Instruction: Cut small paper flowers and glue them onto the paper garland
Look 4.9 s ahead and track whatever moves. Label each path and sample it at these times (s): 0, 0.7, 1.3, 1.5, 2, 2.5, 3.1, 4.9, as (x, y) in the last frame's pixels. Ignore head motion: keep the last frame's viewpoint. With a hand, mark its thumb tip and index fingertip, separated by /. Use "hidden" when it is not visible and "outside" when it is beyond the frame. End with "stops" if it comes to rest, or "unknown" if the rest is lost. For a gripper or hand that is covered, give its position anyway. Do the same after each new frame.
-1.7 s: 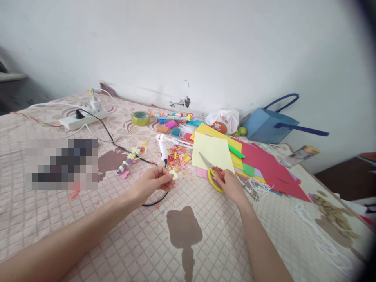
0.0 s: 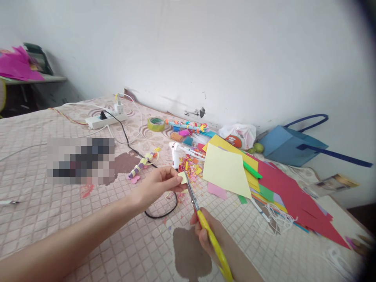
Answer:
scissors with yellow and red handles: (200, 215) (199, 215) (202, 212) (215, 203) (208, 207) (220, 198) (215, 199) (206, 218)
small pale yellow paper piece: (183, 178) (182, 177) (182, 179) (187, 206) (186, 224) (194, 208) (193, 213) (184, 182)
left hand: (186, 178)/(180, 182) (185, 177)/(179, 182) (185, 180)/(179, 184) (191, 205)/(184, 208) (191, 223)/(184, 225) (199, 214)/(192, 216) (199, 216)/(191, 219) (185, 184)/(182, 185)
right hand: (197, 226)/(195, 227) (192, 226)/(196, 230) (196, 218)/(197, 225) (198, 214)/(203, 212) (190, 218)/(197, 215) (197, 206)/(203, 205) (195, 208)/(202, 205) (201, 227)/(208, 233)

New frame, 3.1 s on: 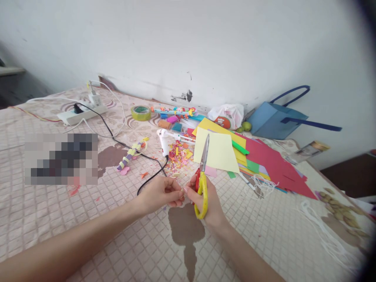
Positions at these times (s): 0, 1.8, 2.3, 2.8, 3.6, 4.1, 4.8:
scissors with yellow and red handles: (201, 177) (194, 195) (199, 189) (202, 184) (221, 169) stops
small pale yellow paper piece: (184, 193) (171, 166) (170, 167) (170, 167) (182, 186) (183, 189) (182, 184)
left hand: (189, 194)/(183, 198) (172, 167)/(169, 169) (172, 168)/(168, 169) (171, 166)/(166, 169) (187, 187)/(180, 191) (189, 189)/(184, 195) (183, 180)/(183, 192)
right hand: (185, 188)/(192, 185) (190, 203)/(197, 207) unknown

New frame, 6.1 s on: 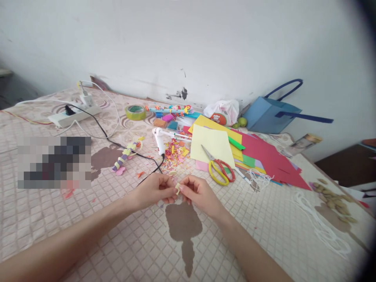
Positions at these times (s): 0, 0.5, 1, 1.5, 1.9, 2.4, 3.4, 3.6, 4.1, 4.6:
small pale yellow paper piece: (178, 188) (178, 188) (175, 191) (175, 188) (182, 177) (179, 184) (178, 186) (178, 185) (175, 176) (175, 177)
small pale yellow paper piece: hidden hidden hidden hidden (174, 190) (174, 190) (173, 206) (173, 206) (173, 207) (180, 184)
left hand: (182, 190)/(176, 196) (178, 186)/(173, 191) (179, 186)/(173, 190) (178, 182)/(172, 187) (179, 182)/(174, 189) (179, 183)/(174, 187) (180, 184)/(174, 187) (180, 184)/(173, 188) (175, 176)/(171, 179) (175, 176)/(171, 180)
right hand: (180, 186)/(181, 190) (182, 183)/(183, 190) (178, 191)/(181, 195) (179, 184)/(180, 190) (186, 178)/(187, 184) (183, 181)/(183, 190) (179, 186)/(182, 191) (188, 177)/(188, 184) (177, 206)/(175, 204) (184, 186)/(182, 182)

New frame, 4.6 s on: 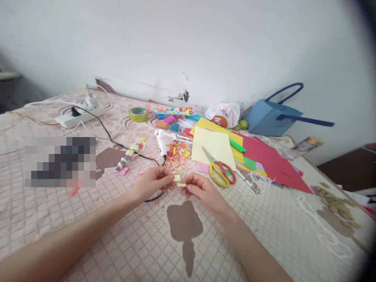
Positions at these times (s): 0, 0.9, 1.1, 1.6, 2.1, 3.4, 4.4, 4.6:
left hand: (177, 177)/(173, 180) (179, 179)/(177, 185) (179, 179)/(178, 185) (180, 180)/(177, 186) (180, 179)/(178, 188) (181, 183)/(177, 189) stops
right hand: (186, 186)/(184, 183) (184, 180)/(184, 181) (183, 180)/(184, 182) (186, 178)/(183, 184) (183, 182)/(184, 186) (182, 181)/(183, 186) (189, 173)/(182, 182) (182, 180)/(181, 186)

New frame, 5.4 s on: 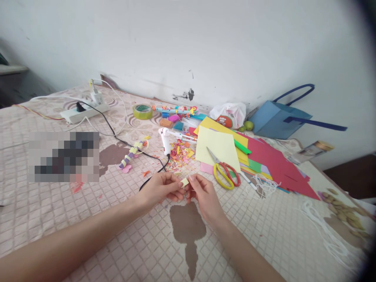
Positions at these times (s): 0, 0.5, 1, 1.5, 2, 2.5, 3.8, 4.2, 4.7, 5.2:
right hand: (191, 177)/(186, 186) (187, 180)/(186, 186) (187, 180)/(187, 187) (190, 178)/(184, 181) (188, 178)/(186, 184) (190, 177)/(187, 185) (192, 180)/(185, 179) (198, 175)/(186, 178) (190, 179)/(190, 183) (208, 169)/(206, 172)

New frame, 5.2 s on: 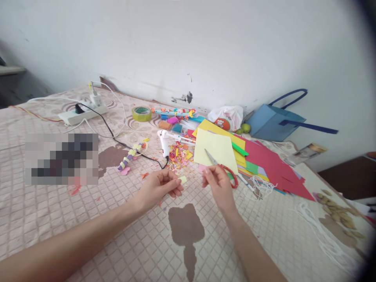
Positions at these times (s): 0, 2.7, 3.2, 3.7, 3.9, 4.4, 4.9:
scissors with yellow and red handles: (218, 166) (193, 194) (193, 194) (203, 184) (206, 181) (219, 169) (219, 169)
small pale yellow paper piece: (182, 180) (173, 163) (172, 163) (174, 168) (178, 176) (186, 184) (188, 186)
left hand: (185, 181)/(179, 186) (172, 163)/(168, 168) (172, 164)/(168, 168) (174, 168)/(170, 173) (179, 176)/(175, 181) (179, 189)/(185, 191) (181, 185)/(185, 178)
right hand: (206, 171)/(205, 175) (186, 202)/(192, 202) (186, 200)/(193, 204) unknown

